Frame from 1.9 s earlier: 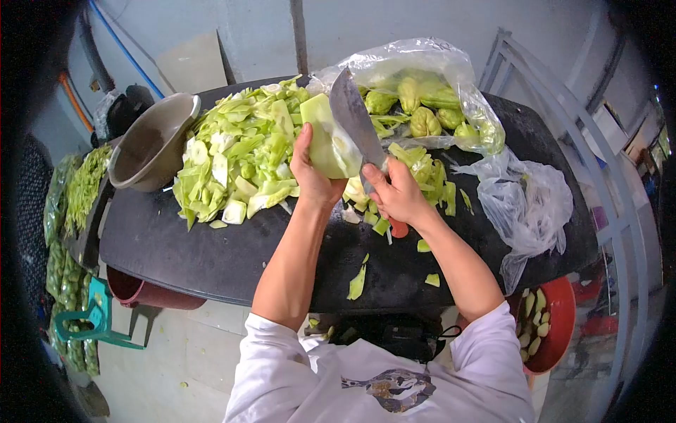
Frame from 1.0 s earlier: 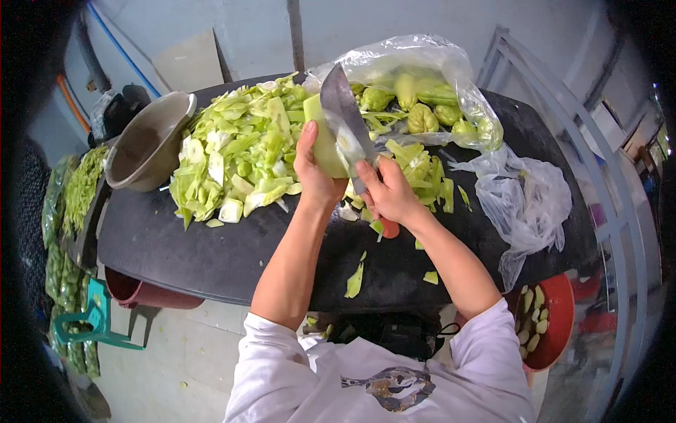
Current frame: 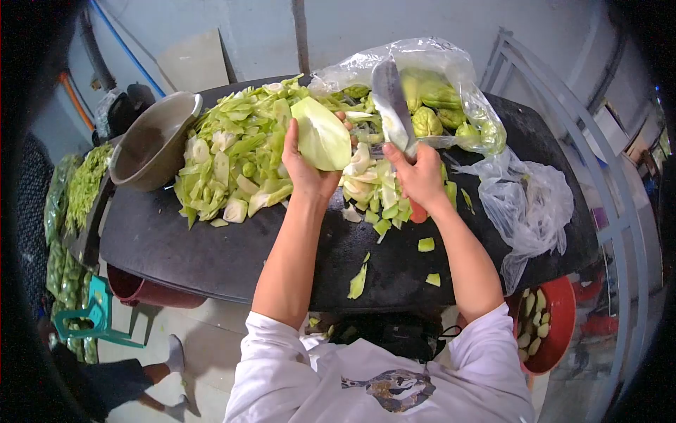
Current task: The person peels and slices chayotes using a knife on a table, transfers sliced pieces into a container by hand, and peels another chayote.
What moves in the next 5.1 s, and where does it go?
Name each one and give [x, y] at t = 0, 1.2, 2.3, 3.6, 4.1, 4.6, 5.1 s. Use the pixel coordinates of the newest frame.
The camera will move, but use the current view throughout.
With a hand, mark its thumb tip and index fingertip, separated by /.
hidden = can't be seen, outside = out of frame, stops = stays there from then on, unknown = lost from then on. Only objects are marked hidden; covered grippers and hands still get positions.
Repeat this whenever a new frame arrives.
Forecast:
large knife with orange handle: [400, 132] [427, 131] [427, 129] [394, 133] [383, 139] [391, 138] [405, 135]
peeled chayote half: [321, 134] [363, 141] [376, 160] [379, 171] [372, 170] [367, 161] [362, 154]
left hand: [289, 121]/[321, 106] [369, 152]/[367, 127] [377, 173]/[380, 134] [378, 182]/[388, 148] [375, 179]/[385, 149] [373, 174]/[375, 140] [369, 167]/[370, 128]
right hand: [383, 149]/[387, 155] [424, 142]/[425, 145] [425, 137]/[428, 153] [397, 182]/[417, 174] [393, 176]/[402, 170] [396, 168]/[407, 174] [422, 133]/[420, 176]

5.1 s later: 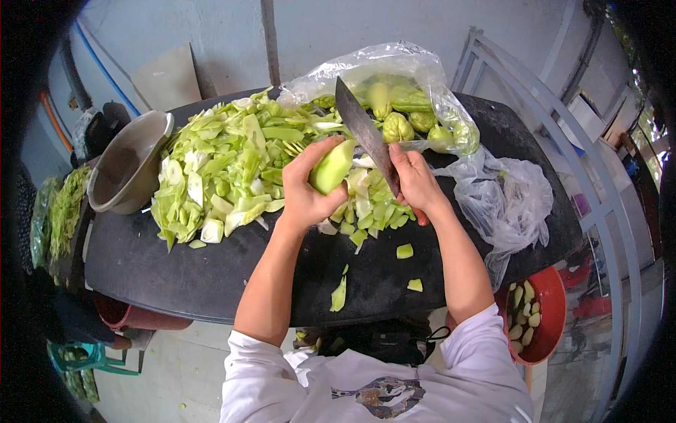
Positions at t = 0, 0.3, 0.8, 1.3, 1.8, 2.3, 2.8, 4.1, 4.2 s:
large knife with orange handle: [374, 145] [373, 144] [368, 145] [366, 147] [343, 161] [331, 171] [319, 185] [330, 165] [328, 162]
peeled chayote half: [332, 167] [320, 159] [312, 160] [294, 162] [301, 149] [309, 141] hidden [293, 143] [294, 144]
left hand: [339, 180]/[337, 140] [319, 161]/[328, 131] [292, 142]/[310, 136] [296, 151]/[318, 144] [247, 150]/[300, 123] [238, 152]/[292, 122] unknown
right hand: [391, 142]/[393, 185] [389, 145]/[388, 179] [381, 147]/[377, 171] [381, 148]/[377, 172] [352, 177]/[361, 187] [340, 186]/[353, 191] [326, 201]/[342, 206] [337, 184]/[352, 188] [335, 183]/[350, 187]

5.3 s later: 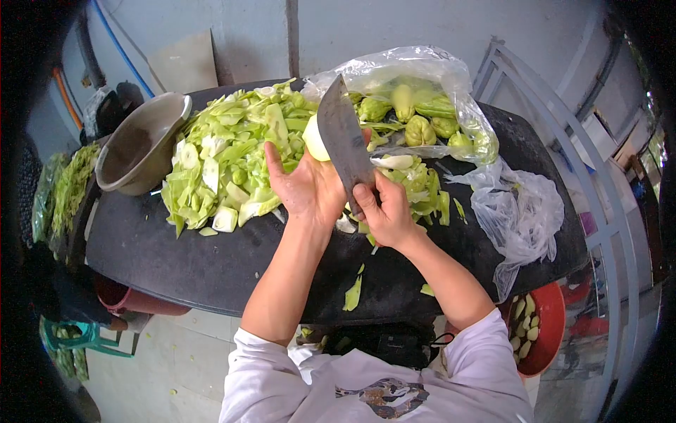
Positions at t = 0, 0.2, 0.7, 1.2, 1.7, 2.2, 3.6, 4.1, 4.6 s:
large knife with orange handle: [352, 157] [350, 157] [343, 165] [353, 155] [357, 156] [353, 161] [356, 161] [360, 159] [379, 155]
peeled chayote half: [322, 139] [322, 139] [340, 132] [317, 137] [319, 138] [318, 141] [321, 144] [326, 145] [336, 147]
right hand: [356, 186]/[357, 193] [353, 188]/[354, 192] [346, 197]/[350, 199] [356, 199]/[354, 193] [358, 210]/[353, 192] [358, 222]/[352, 199] [360, 223]/[356, 201] [362, 227]/[359, 197] [372, 248]/[376, 207]

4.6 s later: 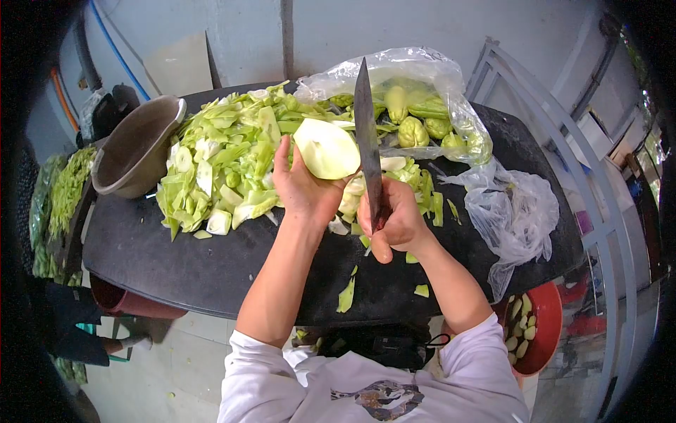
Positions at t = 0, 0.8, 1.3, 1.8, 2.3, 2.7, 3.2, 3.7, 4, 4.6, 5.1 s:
large knife with orange handle: [370, 157] [399, 158] [401, 162] [397, 163] [419, 159] [417, 159] [410, 160] [419, 157] [421, 158] [431, 159] [422, 158]
peeled chayote half: [327, 149] [348, 172] stops
left hand: [282, 137]/[317, 123] [345, 153]/[339, 143] [346, 156]/[336, 146] stops
right hand: [363, 250]/[367, 209] [442, 211]/[400, 213] [437, 197]/[404, 216] [430, 196]/[404, 218] [462, 194]/[413, 214] [448, 194]/[417, 217] [436, 198]/[416, 219] [459, 185]/[417, 213] [448, 186]/[415, 214] [456, 192]/[426, 215] [444, 190]/[426, 216]

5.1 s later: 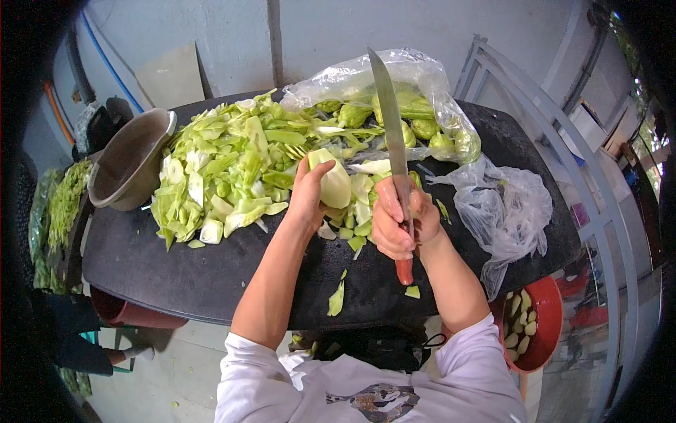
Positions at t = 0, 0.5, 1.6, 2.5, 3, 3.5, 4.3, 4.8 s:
large knife with orange handle: [397, 161] [399, 159] [394, 164] [388, 165] [384, 168] [376, 170] [358, 174] [363, 171]
right hand: [420, 191]/[405, 218] [445, 196]/[402, 216] [420, 202]/[403, 220] [423, 180]/[396, 219] [411, 174]/[394, 214] [399, 189]/[390, 217] [377, 212]/[354, 207] [397, 194]/[358, 196]

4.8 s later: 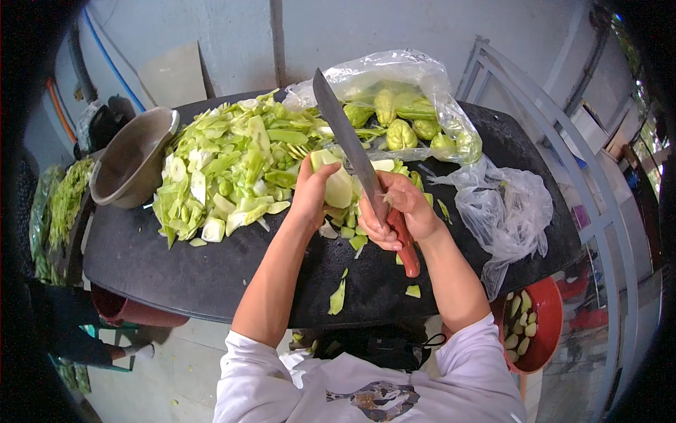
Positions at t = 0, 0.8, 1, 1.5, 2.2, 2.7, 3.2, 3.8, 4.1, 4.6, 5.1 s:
large knife with orange handle: [364, 170] [387, 157] [384, 156] [384, 156] [381, 158] [382, 156] [385, 156] [385, 155] [384, 155] [368, 147] [384, 138]
peeled chayote half: [335, 181] [346, 162] stops
left hand: [334, 163]/[324, 154] [362, 175]/[360, 154] [365, 177]/[364, 165] [354, 167]/[355, 170] [360, 170]/[361, 179] [346, 161]/[350, 173] [338, 166]/[334, 165] [333, 160]/[331, 154] [304, 141]/[333, 144] [262, 147]/[361, 141] [266, 152]/[374, 148]
right hand: [398, 193]/[360, 195] [370, 164]/[378, 168] [365, 167]/[376, 170] [365, 169]/[378, 172] [362, 174]/[374, 171] [367, 167]/[378, 172] [376, 157]/[378, 167] [377, 157]/[381, 167] [375, 159]/[377, 168] [367, 167]/[372, 171] [379, 160]/[391, 164]

